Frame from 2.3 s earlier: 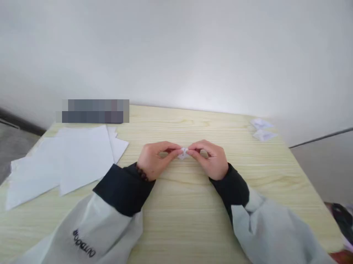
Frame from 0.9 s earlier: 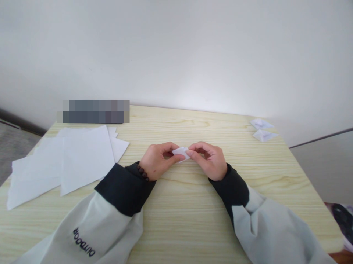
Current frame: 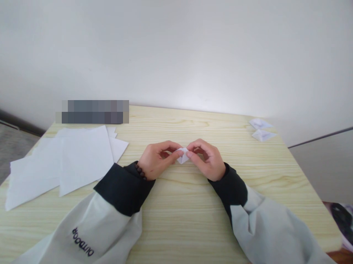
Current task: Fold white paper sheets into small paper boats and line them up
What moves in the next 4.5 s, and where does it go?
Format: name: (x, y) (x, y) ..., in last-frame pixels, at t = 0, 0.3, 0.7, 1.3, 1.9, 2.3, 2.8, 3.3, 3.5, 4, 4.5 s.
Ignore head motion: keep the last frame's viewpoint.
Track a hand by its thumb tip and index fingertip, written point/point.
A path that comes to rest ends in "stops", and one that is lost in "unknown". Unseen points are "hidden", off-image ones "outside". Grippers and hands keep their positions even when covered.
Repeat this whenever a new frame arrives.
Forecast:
white folded paper boat: (183, 155) (183, 154) (184, 152) (184, 152) (183, 158) (183, 159) (184, 153) (183, 154) (183, 157) (182, 153) (183, 140)
left hand: (185, 153)/(184, 152) (183, 152)/(182, 152) (184, 150)/(181, 149) (182, 149)/(182, 148) (183, 152)/(183, 151) (183, 152)/(182, 153) (185, 155)/(185, 154) (186, 157)/(185, 153) (184, 152)/(183, 153) (180, 146)/(179, 146) (171, 136)/(169, 138)
right hand: (188, 154)/(187, 153) (182, 161)/(185, 155) (183, 159)/(184, 156) (182, 163)/(185, 157) (187, 154)/(187, 154) (187, 154)/(187, 156) (189, 150)/(189, 151) (189, 152)/(189, 152) (187, 154)/(186, 151) (192, 148)/(191, 149) (202, 141)/(199, 142)

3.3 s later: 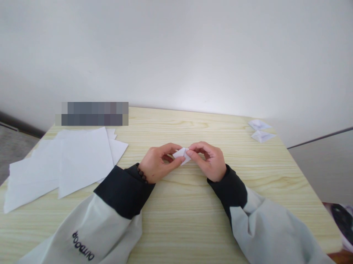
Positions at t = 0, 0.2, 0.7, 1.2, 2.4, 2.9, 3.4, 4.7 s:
white folded paper boat: (183, 155) (183, 159) (182, 155) (183, 141) (183, 150) (183, 150) (183, 154) (186, 156)
left hand: (186, 158)/(184, 154) (184, 154)/(183, 154) (179, 147)/(179, 147) (171, 137)/(168, 139) (177, 152)/(178, 152) (180, 154)/(179, 149) (181, 154)/(182, 152) (180, 157)/(184, 158)
right hand: (188, 153)/(188, 153) (187, 155)/(186, 153) (192, 150)/(190, 151) (201, 142)/(199, 143) (186, 159)/(190, 145) (188, 156)/(188, 152) (188, 157)/(188, 156) (189, 151)/(191, 150)

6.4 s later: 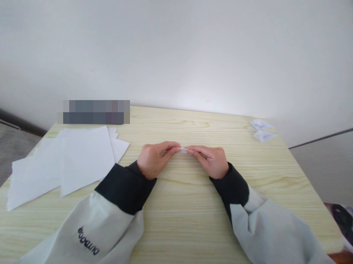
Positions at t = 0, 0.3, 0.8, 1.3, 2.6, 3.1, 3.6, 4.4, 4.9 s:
white folded paper boat: (184, 150) (183, 151) (183, 152) (184, 150) (184, 149) (183, 152) (184, 155) stops
left hand: (179, 149)/(180, 147) (177, 149)/(178, 150) (183, 156)/(183, 149) (182, 153)/(183, 150) (176, 151)/(180, 150) (177, 153)/(179, 154) (180, 156)/(182, 151) (182, 158)/(179, 157) (181, 160)/(181, 155)
right hand: (190, 152)/(184, 151) (191, 149)/(188, 150) (191, 150)/(192, 149) (191, 151)/(185, 151) (196, 148)/(188, 149) (193, 150)/(188, 153) (189, 156)/(186, 154) (186, 158)/(185, 157) (185, 160)/(183, 156)

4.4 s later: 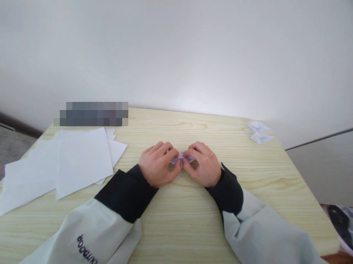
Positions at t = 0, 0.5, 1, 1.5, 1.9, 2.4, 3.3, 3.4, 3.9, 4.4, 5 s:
white folded paper boat: (182, 158) (182, 159) (183, 155) (181, 149) (180, 151) (177, 156) (179, 158) (179, 159) (179, 158) (183, 151) (183, 148)
left hand: (180, 160)/(177, 159) (179, 162)/(179, 157) (181, 162)/(177, 153) (171, 152)/(172, 152) (176, 154)/(174, 154) (171, 158)/(176, 154) (177, 159)/(177, 154) (178, 159)/(177, 154) (178, 160)/(178, 154) (178, 156)/(178, 148) (169, 147)/(170, 145)
right hand: (184, 160)/(183, 159) (183, 162)/(181, 158) (187, 157)/(185, 154) (183, 159)/(187, 153) (189, 153)/(186, 155) (185, 160)/(183, 162) (184, 159)/(180, 156) (183, 160)/(179, 155) (181, 162)/(180, 156) (188, 154)/(186, 149) (192, 149)/(194, 144)

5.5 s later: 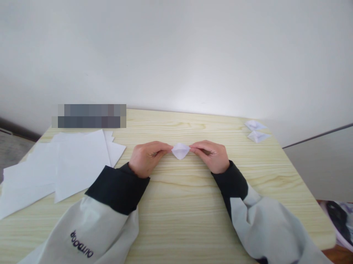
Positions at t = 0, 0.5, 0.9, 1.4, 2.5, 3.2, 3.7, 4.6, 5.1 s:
white folded paper boat: (181, 150) (178, 148) (179, 152) (179, 151) (196, 145) (262, 147) (264, 149) (261, 150) (264, 150)
left hand: (169, 149)/(173, 150) (168, 149)/(168, 142) (170, 151)/(174, 149) (169, 150)/(170, 144) (179, 156)/(178, 143) (181, 158)/(180, 145) (181, 157)/(181, 146) (181, 157)/(181, 145) (195, 170)/(197, 158)
right hand: (192, 149)/(188, 149) (191, 148)/(190, 144) (189, 150)/(187, 151) (190, 149)/(188, 148) (210, 143)/(206, 141) (278, 149)/(276, 147) (278, 149)/(279, 145) (275, 149)/(274, 149) (281, 151)/(279, 152)

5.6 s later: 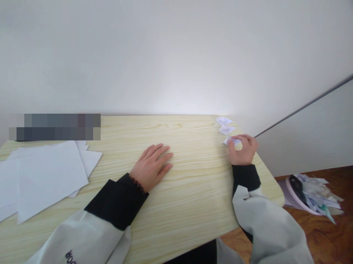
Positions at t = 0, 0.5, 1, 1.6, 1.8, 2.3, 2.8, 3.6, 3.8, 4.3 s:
white paper sheet: (52, 177) (52, 177) (47, 175) (120, 144) (144, 146) (148, 145) (153, 154) (150, 158) stops
left hand: (171, 165)/(173, 155) (137, 164)/(144, 154) (76, 188)/(76, 180) (128, 166)/(132, 164) (158, 165)/(160, 164) (140, 149)/(128, 129) (142, 150)/(145, 149) (131, 142)/(145, 144) (145, 153)/(144, 145) (147, 152)/(146, 149)
right hand: (231, 140)/(232, 139) (175, 153)/(173, 152) (160, 153)/(157, 153) (161, 148)/(159, 139) (162, 146)/(158, 143) (163, 147)/(165, 136) (164, 146)/(164, 152) (170, 149)/(159, 149) (171, 147)/(160, 145) (161, 152)/(158, 147)

